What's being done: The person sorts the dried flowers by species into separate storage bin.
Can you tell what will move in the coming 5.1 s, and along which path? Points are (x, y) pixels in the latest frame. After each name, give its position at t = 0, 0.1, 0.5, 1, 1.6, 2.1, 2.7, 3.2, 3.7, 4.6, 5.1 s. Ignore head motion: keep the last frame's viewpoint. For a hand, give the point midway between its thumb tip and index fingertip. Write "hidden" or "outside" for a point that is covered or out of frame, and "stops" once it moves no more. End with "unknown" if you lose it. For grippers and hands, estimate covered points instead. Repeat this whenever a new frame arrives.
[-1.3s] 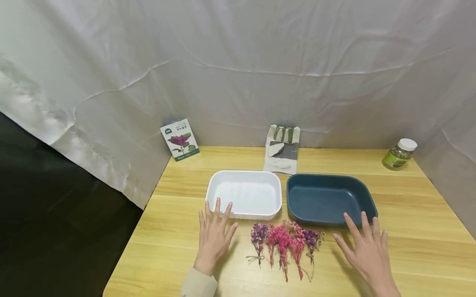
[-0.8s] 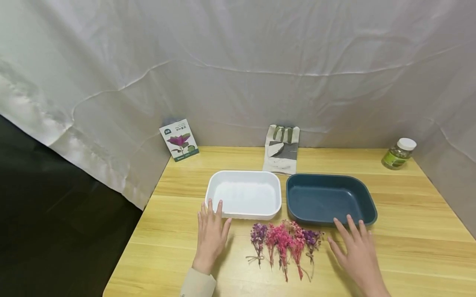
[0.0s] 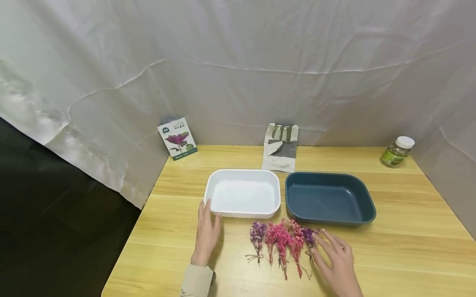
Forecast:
pink dried flower bunch: (282, 241) (282, 241) (282, 241) (282, 241) (282, 241) (282, 240) (283, 235) (282, 223) (273, 209) (267, 192) (263, 184)
right hand: (313, 242) (312, 245) (303, 250) (291, 259) (280, 264) (281, 264) (282, 259) (280, 248) (272, 231) (265, 209) (261, 201)

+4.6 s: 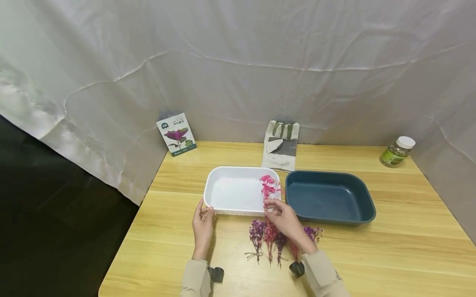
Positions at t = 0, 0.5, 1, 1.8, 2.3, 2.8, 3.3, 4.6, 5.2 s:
pink dried flower bunch: (268, 191) (263, 182) (251, 192) stops
right hand: (266, 207) (261, 199) (259, 198) (266, 206) (284, 222) (300, 242) (304, 255) (295, 260) (296, 257)

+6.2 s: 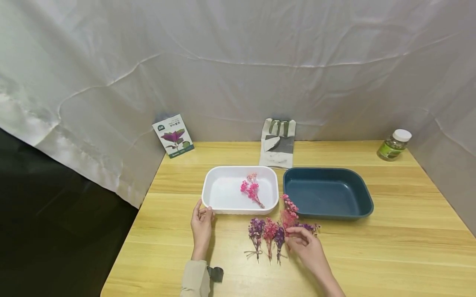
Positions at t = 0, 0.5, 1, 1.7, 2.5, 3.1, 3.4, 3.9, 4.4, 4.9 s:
pink dried flower bunch: (289, 217) (278, 200) (269, 189) (262, 181) (259, 183) (263, 191) stops
right hand: (287, 234) (277, 216) (269, 206) (263, 196) (261, 196) (263, 197) (264, 201) (269, 215) (272, 234) (272, 245)

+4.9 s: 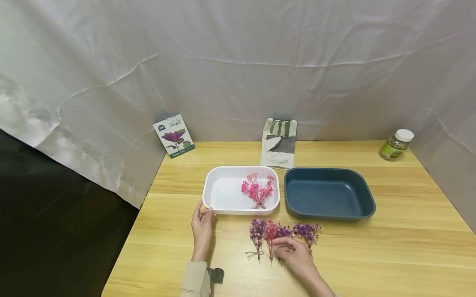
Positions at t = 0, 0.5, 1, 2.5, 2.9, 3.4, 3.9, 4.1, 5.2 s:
pink dried flower bunch: (271, 232) (271, 232) (271, 232) (274, 232) (273, 231) (273, 228) (271, 219) (270, 213) (265, 203)
right hand: (273, 245) (271, 249) (268, 251) (272, 251) (272, 250) (271, 247) (271, 236) (270, 228) (266, 220)

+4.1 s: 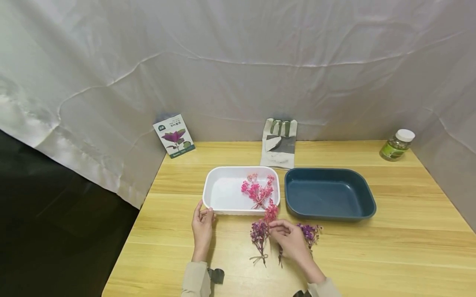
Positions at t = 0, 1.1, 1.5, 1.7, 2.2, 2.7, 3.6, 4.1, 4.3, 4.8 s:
pink dried flower bunch: (271, 214) (266, 204) (264, 195) (263, 192) (260, 187) (257, 194) stops
right hand: (271, 229) (266, 220) (266, 207) (265, 204) (262, 199) (262, 198) (275, 203) (303, 208) (320, 209) (358, 210)

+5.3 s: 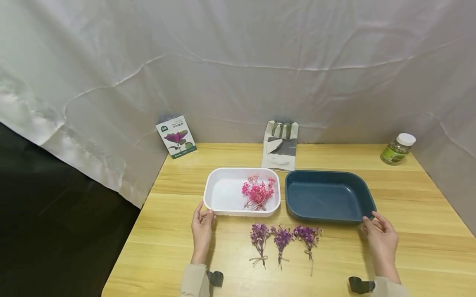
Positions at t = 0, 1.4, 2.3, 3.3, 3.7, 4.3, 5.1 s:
purple dried flower bunch: (260, 237) (260, 237) (260, 235) (256, 233) (266, 228) (283, 211) (300, 192)
left hand: (208, 206) (253, 243) (263, 251) (255, 246) (265, 240) (280, 223) (300, 202)

